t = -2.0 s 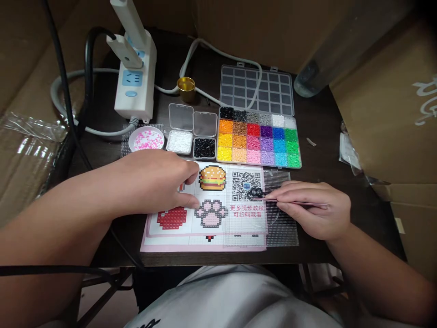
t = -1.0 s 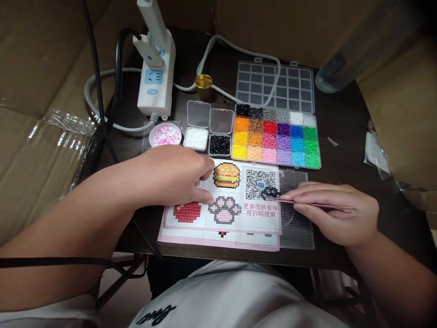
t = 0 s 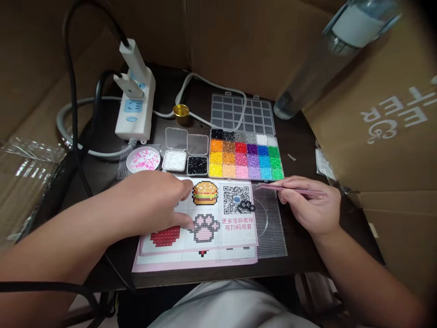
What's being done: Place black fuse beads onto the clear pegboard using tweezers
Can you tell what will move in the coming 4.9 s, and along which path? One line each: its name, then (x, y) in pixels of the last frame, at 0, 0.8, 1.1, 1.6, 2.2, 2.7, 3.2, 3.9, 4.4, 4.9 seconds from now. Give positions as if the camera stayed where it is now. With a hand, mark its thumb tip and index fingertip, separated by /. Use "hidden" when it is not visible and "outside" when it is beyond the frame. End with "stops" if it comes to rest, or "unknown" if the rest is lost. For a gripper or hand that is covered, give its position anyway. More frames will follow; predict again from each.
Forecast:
pink tweezers: (291, 190) (222, 161) (222, 163) (221, 162) (221, 161) (285, 177) (283, 216) (280, 218) (281, 219) (283, 218)
right hand: (279, 190)/(279, 189) (209, 161)/(202, 163) (209, 163)/(202, 166) (208, 163)/(202, 166) (209, 162)/(204, 166) (268, 178)/(264, 178) (269, 212)/(264, 219) (265, 215)/(259, 219) (265, 214)/(258, 219) (270, 216)/(268, 216)

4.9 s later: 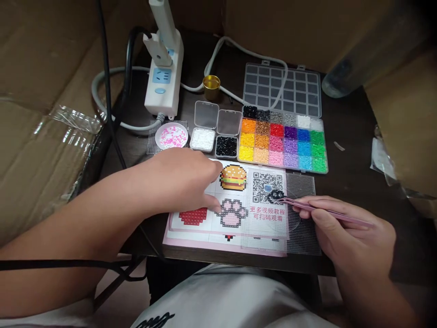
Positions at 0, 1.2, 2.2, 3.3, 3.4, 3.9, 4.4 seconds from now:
pink tweezers: (325, 212) (360, 212) (362, 208) (351, 211) (350, 213) (368, 159) (265, 144)
right hand: (305, 208)/(305, 207) (338, 198)/(342, 194) (345, 197)/(344, 187) (331, 198)/(332, 190) (331, 198)/(333, 191) (328, 157)/(320, 153) (247, 144)/(241, 146)

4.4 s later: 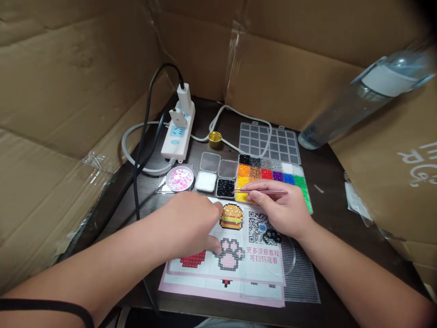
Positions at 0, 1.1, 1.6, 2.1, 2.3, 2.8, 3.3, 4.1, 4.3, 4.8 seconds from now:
pink tweezers: (261, 191) (261, 193) (328, 198) (339, 262) (330, 260) (318, 254) (318, 253) (320, 253) (322, 254) (275, 185)
right hand: (246, 191)/(242, 192) (247, 193)/(242, 194) (312, 193)/(299, 187) (320, 255)/(319, 261) (311, 252)/(307, 260) (298, 244)/(291, 250) (298, 245)/(291, 251) (298, 245)/(295, 245) (302, 247)/(299, 250) (259, 183)/(253, 183)

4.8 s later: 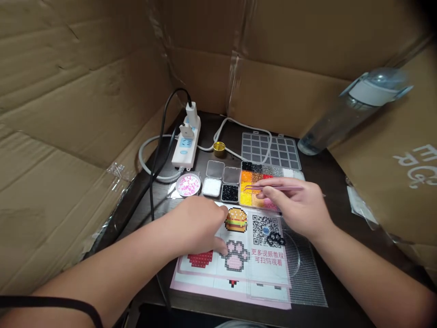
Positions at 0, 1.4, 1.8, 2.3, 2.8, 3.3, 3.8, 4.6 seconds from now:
pink tweezers: (274, 188) (257, 193) (258, 193) (257, 193) (331, 197) (322, 252) stops
left hand: (225, 252)/(215, 222) (224, 250)/(216, 224) (225, 250)/(215, 224) (225, 250)/(215, 225) (225, 245)/(215, 223) (224, 245)/(212, 224) (224, 241)/(213, 224) (223, 245)/(212, 223)
right hand: (260, 186)/(255, 187) (244, 192)/(240, 193) (245, 193)/(241, 194) (245, 194)/(240, 194) (311, 193)/(308, 192) (301, 245)/(298, 249) (299, 246)/(295, 250) (301, 246)/(297, 253)

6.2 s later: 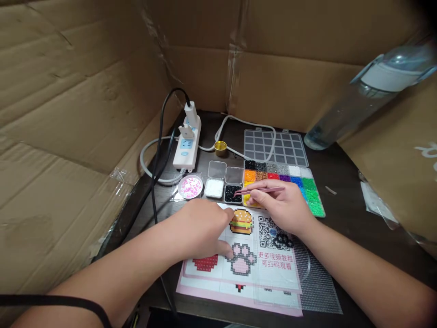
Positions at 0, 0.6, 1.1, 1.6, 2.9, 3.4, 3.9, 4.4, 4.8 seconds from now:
pink tweezers: (260, 190) (256, 191) (257, 191) (257, 192) (334, 262) (331, 261) (334, 261) (336, 263) (337, 263)
left hand: (231, 255)/(222, 225) (231, 255)/(223, 226) (232, 255)/(223, 224) (231, 254)/(222, 224) (229, 242)/(220, 222) (229, 244)/(222, 223) (231, 246)/(221, 222) stops
right hand: (246, 191)/(241, 192) (243, 192)/(238, 194) (244, 192)/(239, 193) (244, 194)/(240, 196) (311, 253)/(306, 259) (310, 253)/(302, 260) (315, 251)/(309, 264) (312, 254)/(308, 262) (313, 255)/(308, 262)

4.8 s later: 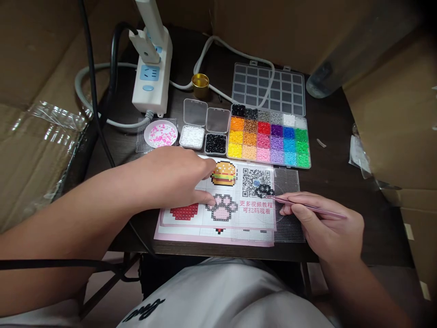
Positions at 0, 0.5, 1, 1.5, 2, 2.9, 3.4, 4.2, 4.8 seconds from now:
pink tweezers: (309, 207) (310, 208) (308, 207) (310, 208) (309, 207) (309, 207) (308, 207) (309, 205) (334, 181)
right hand: (287, 202)/(283, 208) (288, 202)/(283, 207) (288, 203)/(284, 209) (289, 201)/(284, 210) (288, 202)/(283, 209) (289, 203)/(285, 211) (288, 202)/(283, 208) (290, 198)/(283, 209) (312, 178)/(311, 172)

